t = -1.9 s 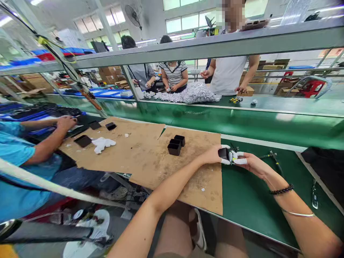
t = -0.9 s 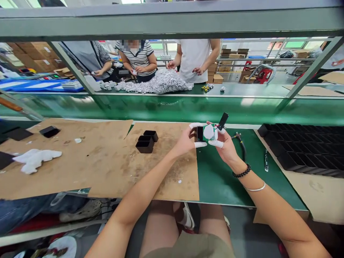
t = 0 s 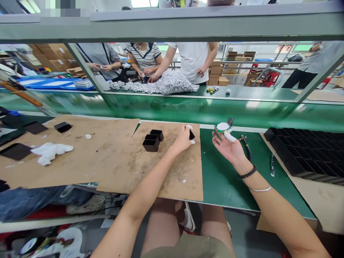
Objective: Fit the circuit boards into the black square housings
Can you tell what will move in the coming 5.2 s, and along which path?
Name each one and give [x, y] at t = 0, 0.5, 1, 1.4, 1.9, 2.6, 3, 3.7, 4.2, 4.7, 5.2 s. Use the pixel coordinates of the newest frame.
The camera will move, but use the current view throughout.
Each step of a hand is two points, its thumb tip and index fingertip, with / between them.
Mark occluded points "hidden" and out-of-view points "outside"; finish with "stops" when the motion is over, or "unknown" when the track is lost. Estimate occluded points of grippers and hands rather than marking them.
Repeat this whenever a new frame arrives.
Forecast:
black square housing: [191, 135] [190, 132] [191, 135] [204, 137] stops
circuit board with white pad and black cap: [223, 128] [221, 128] [219, 130] [218, 129] [217, 131] [214, 134] [213, 135] [211, 136] stops
left hand: [193, 140]/[192, 131] [192, 139]/[188, 130] [194, 146]/[193, 134] [210, 148]/[206, 137] [212, 150]/[208, 138] [208, 145]/[210, 128] [208, 143]/[209, 127] [211, 145]/[212, 128] [210, 145]/[212, 128] stops
right hand: [223, 132]/[222, 129] [221, 132]/[219, 128] [219, 134]/[218, 130] [217, 136]/[220, 129] [216, 139]/[218, 130] [211, 144]/[215, 130] [210, 145]/[213, 131] [209, 145]/[211, 132] stops

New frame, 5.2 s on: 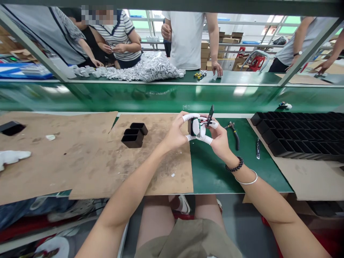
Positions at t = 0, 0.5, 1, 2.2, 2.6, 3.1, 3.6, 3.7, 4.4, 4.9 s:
black square housing: [191, 127] [191, 127] [194, 138] [195, 136] [197, 135] [192, 129] [182, 139] [183, 130] [182, 137] [182, 138]
left hand: [196, 134]/[199, 118] [196, 134]/[200, 118] [198, 145]/[196, 134] [203, 142]/[198, 129] [200, 139]/[196, 126] [195, 135]/[192, 124] [171, 116]/[171, 117] [171, 116]/[171, 117] [172, 114]/[173, 115] [178, 116]/[178, 118]
right hand: [195, 137]/[199, 123] [194, 136]/[199, 122] [192, 137]/[196, 127] [202, 126]/[203, 123] [200, 128]/[201, 124] [192, 132]/[197, 125] [180, 141]/[180, 137] [181, 139]/[180, 134] [181, 142]/[181, 136] [182, 143]/[182, 139]

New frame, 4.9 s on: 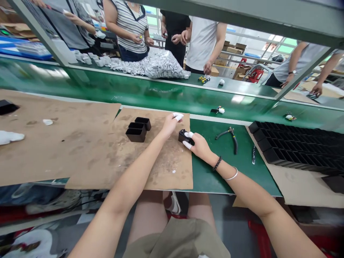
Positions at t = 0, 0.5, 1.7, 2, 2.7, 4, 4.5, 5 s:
black square housing: [185, 138] [197, 129] [192, 134] [197, 129] [200, 124] [190, 98] stops
circuit board with white pad and black cap: [220, 110] [220, 110] [220, 110] [220, 110] [220, 110] [220, 110] [160, 108] [171, 133]
circuit board with white pad and black cap: [290, 118] [290, 118] [290, 118] [290, 118] [290, 118] [290, 118] [290, 118] [247, 107]
left hand: [183, 115]/[183, 117] [199, 129]/[199, 121] [179, 107]/[182, 110] [194, 123]/[190, 112] [206, 132]/[197, 116] [201, 141]/[203, 139] stops
right hand: [184, 142]/[185, 139] [194, 133]/[200, 126] [190, 136]/[192, 130] [196, 129]/[198, 129] [206, 122]/[202, 120] [173, 100]/[169, 97] [168, 117]/[160, 114] unknown

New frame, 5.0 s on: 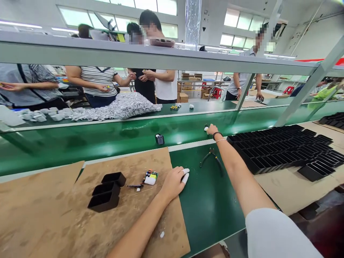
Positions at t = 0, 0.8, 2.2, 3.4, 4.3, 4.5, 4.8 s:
circuit board with white pad and black cap: [217, 135] [177, 137] [188, 170] [184, 176] stops
black square housing: [114, 179] [114, 179] hidden [176, 169] stops

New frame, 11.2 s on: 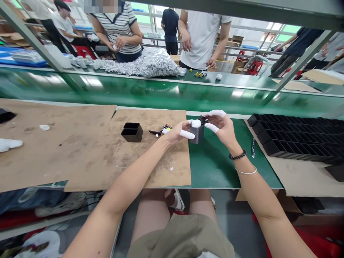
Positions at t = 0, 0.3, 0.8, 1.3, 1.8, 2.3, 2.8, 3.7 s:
black square housing: [196, 134] [193, 129] [193, 128] [174, 145] [177, 144] [185, 132] [192, 129] [191, 129]
left hand: [194, 138]/[199, 128] [199, 139]/[196, 124] [195, 133]/[193, 123] [157, 99]/[161, 98] [168, 103]/[170, 102] [186, 132]/[189, 125] [194, 124]/[191, 122] [192, 121]/[190, 120]
right hand: [204, 126]/[208, 116] [204, 121]/[204, 120] [193, 130]/[196, 123] [174, 152]/[173, 146] [176, 147]/[174, 140] [182, 139]/[184, 123] unknown

